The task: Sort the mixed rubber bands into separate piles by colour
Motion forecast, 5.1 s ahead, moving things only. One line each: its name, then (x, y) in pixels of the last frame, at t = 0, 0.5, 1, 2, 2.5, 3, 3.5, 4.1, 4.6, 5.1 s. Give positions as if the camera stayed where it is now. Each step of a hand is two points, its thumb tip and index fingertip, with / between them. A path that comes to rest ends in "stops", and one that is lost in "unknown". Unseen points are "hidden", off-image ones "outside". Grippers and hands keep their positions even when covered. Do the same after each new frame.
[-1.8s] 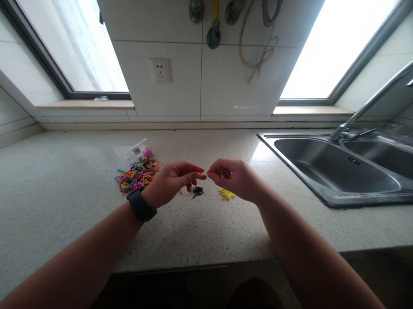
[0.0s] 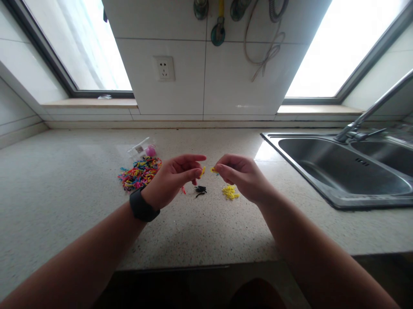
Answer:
yellow rubber band: (203, 171) (204, 171) (210, 180) hidden hidden hidden hidden hidden hidden hidden
red rubber band: hidden hidden hidden hidden hidden hidden hidden hidden (169, 163) (198, 172)
left hand: (203, 172)/(205, 158) (204, 170)/(207, 157) (211, 181)/(213, 172) (203, 170)/(206, 167) (152, 157)/(154, 157) (159, 176)/(163, 170) (159, 179)/(161, 177) (161, 174)/(161, 174) (167, 165)/(167, 164) (196, 176)/(194, 176)
right hand: (214, 166)/(217, 174) (218, 169)/(222, 175) (229, 178)/(236, 184) (229, 163)/(231, 169) (224, 168)/(227, 174) (224, 170)/(228, 176) (223, 171)/(227, 177) (223, 172)/(228, 178) (218, 171)/(219, 176) (201, 170)/(201, 174)

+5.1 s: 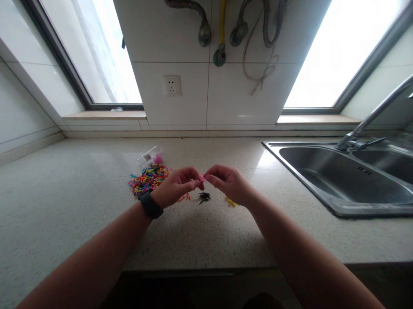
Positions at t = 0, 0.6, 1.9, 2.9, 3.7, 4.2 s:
red rubber band: (202, 179) (205, 179) (217, 167) (184, 196) hidden hidden
pink rubber band: hidden hidden (192, 171) (184, 163) stops
left hand: (201, 183)/(199, 183) (200, 183)/(196, 180) (190, 172)/(192, 168) (184, 165)/(185, 161) stops
right hand: (205, 177)/(205, 181) (210, 175)/(211, 179) (223, 165)/(220, 168) (186, 194)/(186, 196) (192, 202)/(186, 201) (189, 204)/(177, 206)

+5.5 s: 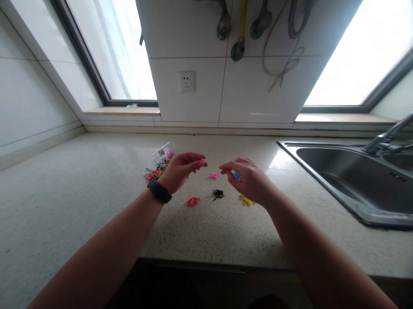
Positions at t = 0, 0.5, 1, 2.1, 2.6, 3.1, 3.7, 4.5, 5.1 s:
pink rubber band: (205, 162) (216, 171) (218, 173) (218, 171) hidden hidden hidden hidden hidden
left hand: (204, 163)/(205, 158) (213, 173)/(212, 169) (218, 177)/(217, 174) (214, 171)/(214, 171) (202, 171)/(202, 174) (184, 162)/(183, 165) (177, 170)/(178, 170) (179, 183)/(184, 180) (180, 177)/(179, 176)
right hand: (227, 173)/(219, 171) (221, 174)/(220, 173) (220, 175)/(220, 176) (221, 171)/(222, 173) (221, 173)/(221, 175) (232, 169)/(229, 171) (238, 168)/(234, 169) (235, 169)/(232, 171) (234, 171)/(231, 173)

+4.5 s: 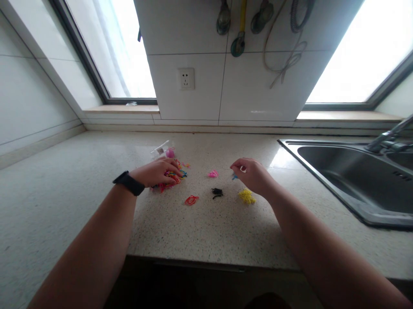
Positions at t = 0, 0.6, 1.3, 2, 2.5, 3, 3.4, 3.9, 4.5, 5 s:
red rubber band: hidden hidden hidden hidden (194, 166) (216, 173) (217, 174) (216, 172) stops
left hand: (178, 182)/(183, 178) (178, 175)/(178, 175) (177, 165)/(179, 165) (178, 162)/(179, 162) (197, 162)/(196, 163) (218, 173)/(216, 174) (219, 177)/(220, 175) (218, 176)/(219, 174) (213, 173)/(216, 173) (213, 173)/(216, 173)
right hand: (234, 168)/(231, 170) (233, 169)/(230, 171) (233, 170)/(230, 172) (233, 170)/(230, 173) (228, 168)/(224, 170) (219, 175)/(219, 173) (221, 172)/(221, 172) (226, 167)/(226, 168) (232, 164)/(232, 167) (236, 165)/(235, 170)

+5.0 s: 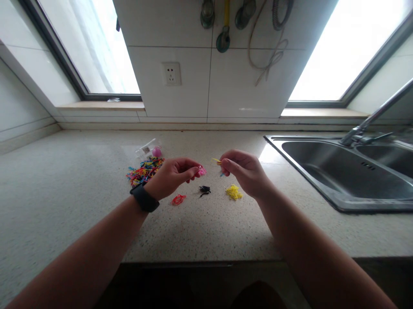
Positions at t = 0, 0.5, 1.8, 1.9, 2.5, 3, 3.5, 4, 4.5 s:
yellow rubber band: (217, 160) (233, 185) hidden hidden hidden hidden hidden hidden hidden
left hand: (199, 170)/(202, 170) (199, 172)/(203, 172) (206, 178)/(210, 168) (206, 179)/(210, 170) (205, 177)/(209, 170) (207, 179)/(209, 168) (201, 171)/(202, 167) (198, 170)/(195, 173) (196, 177)/(192, 178)
right hand: (220, 161)/(220, 166) (235, 184)/(238, 187) (208, 176)/(207, 175) (208, 175)/(207, 174) (212, 170)/(210, 168) (208, 174)/(206, 173) (221, 160)/(221, 158) (222, 161)/(222, 158) (219, 163)/(220, 161)

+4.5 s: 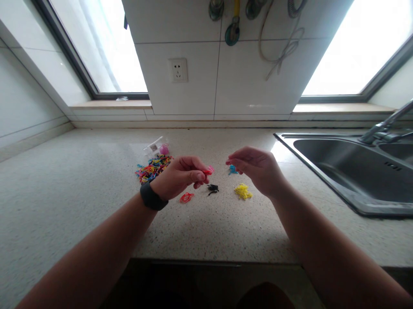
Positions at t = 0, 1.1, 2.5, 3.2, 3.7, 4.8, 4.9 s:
red rubber band: (206, 173) (201, 187) hidden hidden hidden hidden hidden
red rubber band: (228, 162) (227, 165) (227, 162) (226, 163) (213, 170) (211, 174) (211, 174)
left hand: (207, 176)/(201, 176) (201, 193)/(198, 189) (194, 188)/(191, 188) (197, 183)/(194, 185) (213, 177)/(211, 179) stops
right hand: (229, 161)/(230, 159) (227, 165)/(228, 162) (230, 164)/(232, 161) (226, 166)/(229, 164) (215, 171)/(216, 171) (223, 168)/(223, 163) (223, 168)/(223, 163)

